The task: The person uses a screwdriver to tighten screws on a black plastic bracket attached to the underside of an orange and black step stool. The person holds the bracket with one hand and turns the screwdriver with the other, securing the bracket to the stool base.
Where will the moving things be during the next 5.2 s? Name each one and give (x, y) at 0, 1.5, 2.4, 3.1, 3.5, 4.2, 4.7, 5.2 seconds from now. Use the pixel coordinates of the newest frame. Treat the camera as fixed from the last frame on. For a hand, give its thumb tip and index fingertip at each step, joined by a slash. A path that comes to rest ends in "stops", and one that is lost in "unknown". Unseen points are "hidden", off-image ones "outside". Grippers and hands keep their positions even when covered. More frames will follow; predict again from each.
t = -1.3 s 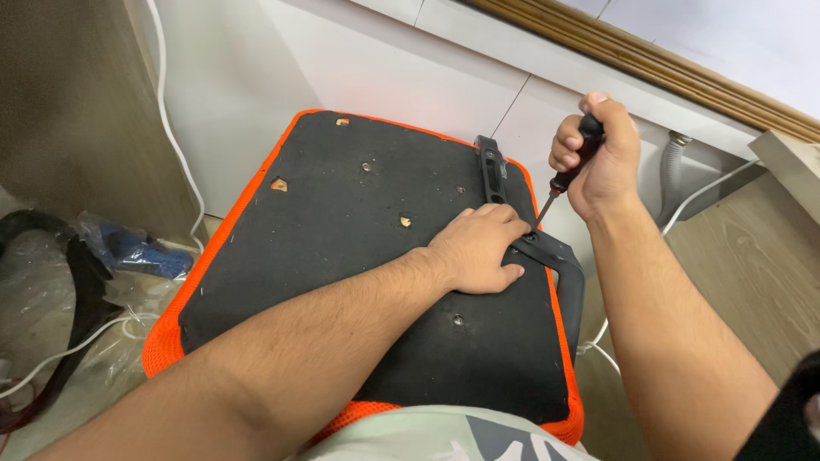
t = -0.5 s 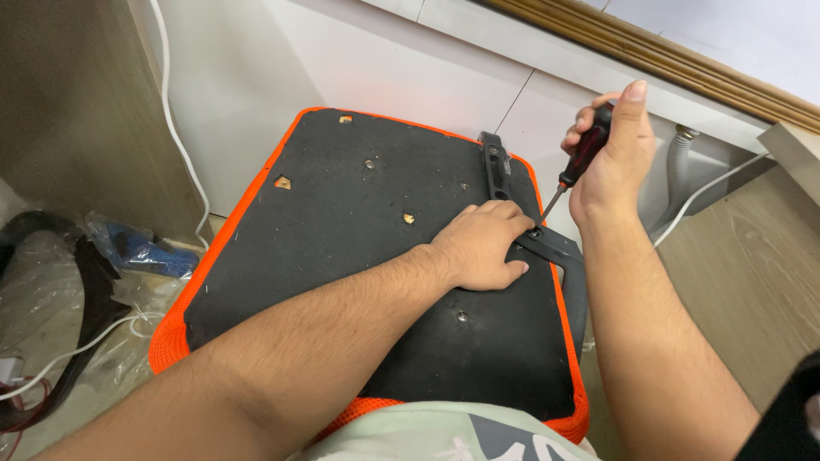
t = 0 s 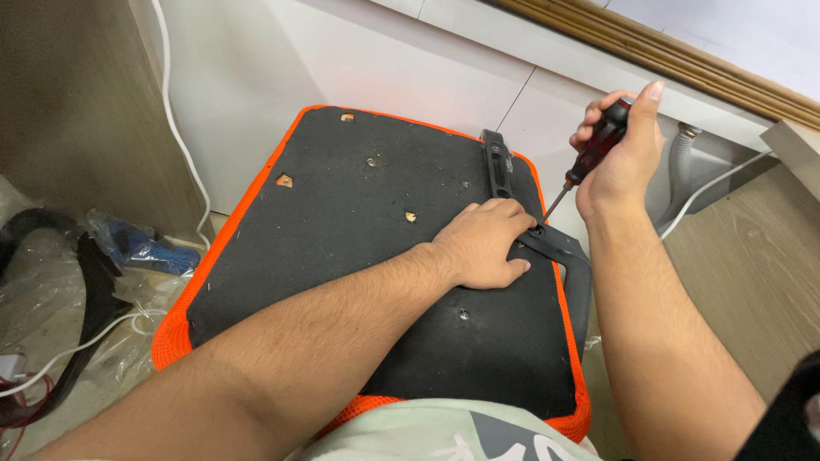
red and black screwdriver: (586, 160) (583, 163) (621, 161) (635, 170) stops
left hand: (525, 266)/(533, 219) (524, 267)/(532, 221) (536, 236)/(534, 224) (547, 230)/(546, 229) (535, 237)/(544, 233) (548, 231)/(554, 222) (540, 241)/(546, 237) (555, 241)/(548, 230)
right hand: (665, 85)/(611, 107) (647, 96)/(622, 111) (709, 101)/(670, 103) (709, 116)/(674, 121) (707, 120)/(670, 125) stops

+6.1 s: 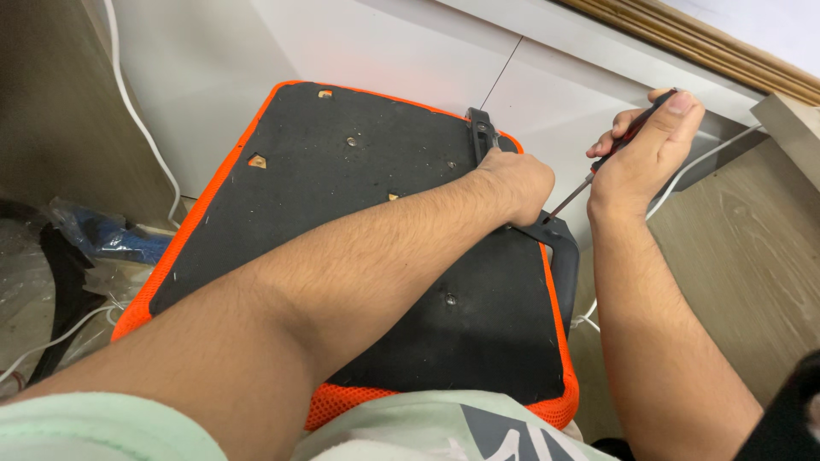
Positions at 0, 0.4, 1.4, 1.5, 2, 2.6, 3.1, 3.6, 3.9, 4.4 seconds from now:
left hand: (519, 212)/(523, 205) (520, 207)/(522, 202) (526, 212)/(525, 206) (516, 210)/(522, 203) (534, 218)/(526, 208) (519, 211)/(521, 210) (523, 215)/(521, 210) (513, 207)/(522, 204) (535, 218)/(525, 213) (516, 207)/(521, 203)

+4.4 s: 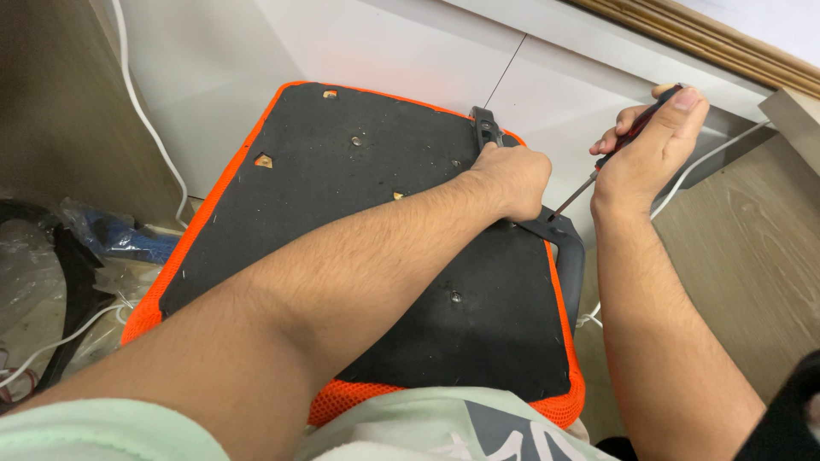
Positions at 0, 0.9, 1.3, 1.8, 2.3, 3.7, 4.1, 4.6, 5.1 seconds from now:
red and black screwdriver: (615, 149) (613, 147) (614, 149) (612, 147) (585, 138) (582, 135) (584, 137) (573, 134) (574, 144)
left hand: (520, 205)/(524, 201) (534, 215)/(527, 206) (529, 208)/(530, 204) (525, 212)/(527, 206) (515, 199)/(524, 202) (556, 180)/(553, 176) (551, 182)/(543, 182) (553, 183)/(547, 185) (549, 193)/(544, 191)
right hand: (691, 101)/(653, 105) (687, 99)/(649, 106) (689, 103)/(650, 105) (687, 101)/(648, 104) (652, 84)/(624, 89) (567, 149)/(548, 143) (561, 151)/(545, 143) (577, 135)/(579, 124) (641, 60)/(595, 88)

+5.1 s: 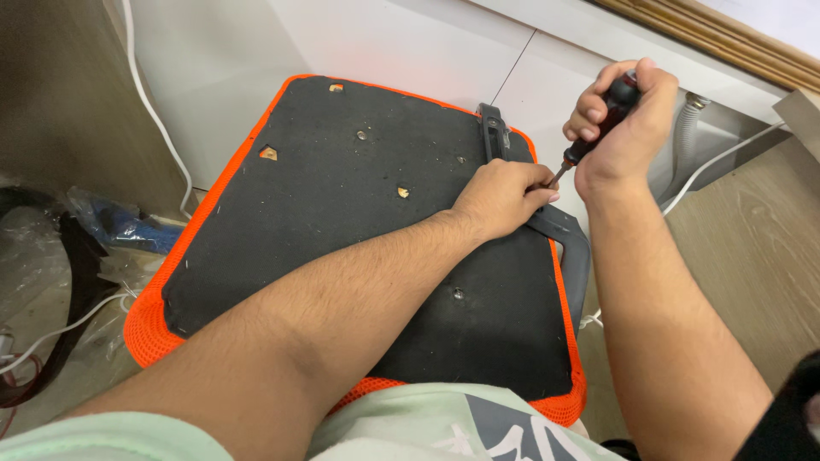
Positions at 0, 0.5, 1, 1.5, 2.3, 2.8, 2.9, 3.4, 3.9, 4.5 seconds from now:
red and black screwdriver: (584, 143) (581, 137) (586, 140) (576, 141) (561, 135) (558, 125) (553, 125) (552, 122) (638, 165) (630, 174)
left hand: (558, 192)/(552, 190) (553, 191)/(548, 190) (551, 190)/(549, 185) (552, 185)/(547, 186) (549, 181)/(533, 182) (546, 182)/(530, 182) (541, 182)/(540, 170) (542, 181)/(539, 174) (529, 200)/(529, 204) (517, 216)/(525, 214)
right hand: (655, 60)/(608, 88) (670, 52)/(605, 88) (694, 68)/(619, 83) (679, 61)/(601, 88) (585, 93)/(568, 97) (540, 133)/(548, 115) (536, 136)/(544, 115) (543, 133)/(541, 125) (632, 151)/(630, 158) (623, 160)/(617, 165)

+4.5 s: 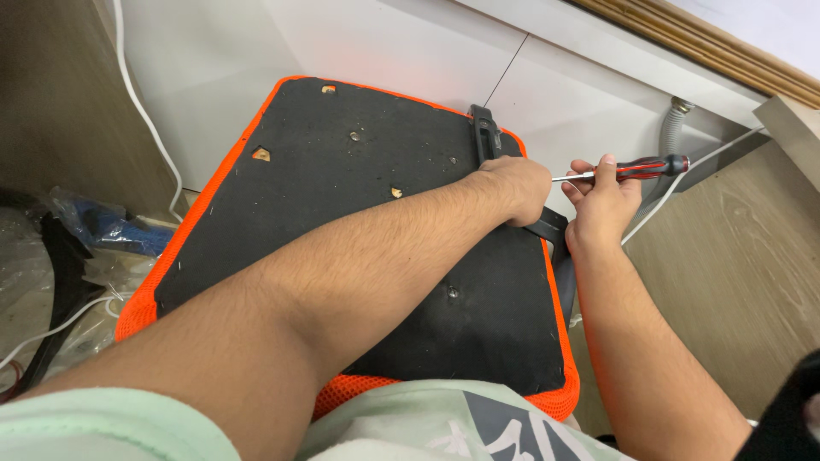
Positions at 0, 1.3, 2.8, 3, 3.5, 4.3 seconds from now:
red and black screwdriver: (618, 172) (613, 174) (615, 168) (616, 162) (572, 135) (573, 137)
left hand: (507, 213)/(515, 211) (519, 203)/(524, 201) (515, 199)/(512, 205) (516, 203)/(514, 206) (515, 208)/(512, 206) (526, 218)/(531, 191)
right hand: (611, 158)/(605, 163) (608, 160)/(601, 165) (615, 154)/(606, 161) (613, 149)/(606, 155) (549, 140)/(560, 122) (572, 147)/(553, 156)

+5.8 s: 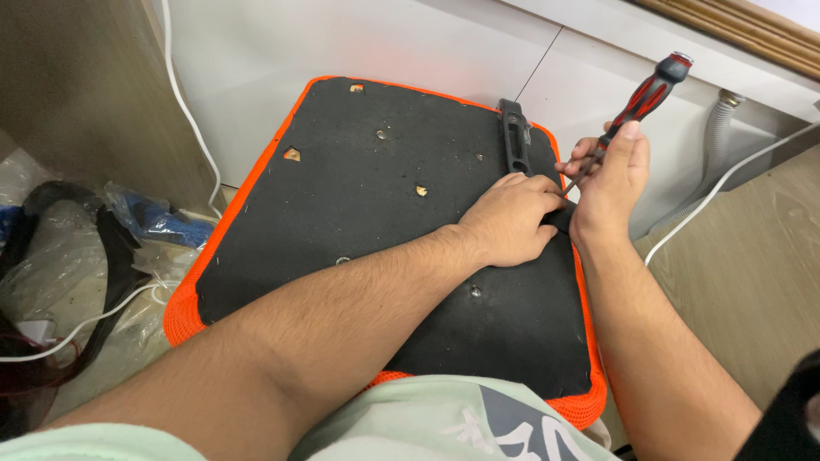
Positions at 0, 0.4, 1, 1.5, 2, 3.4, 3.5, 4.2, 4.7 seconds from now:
right hand: (638, 125)/(607, 128) (660, 108)/(614, 114) (696, 72)/(639, 77) (700, 73)/(649, 80) (709, 71)/(659, 81) (709, 59)/(662, 78) (700, 57)/(662, 78) (711, 60)/(648, 79) (723, 68)/(651, 83)

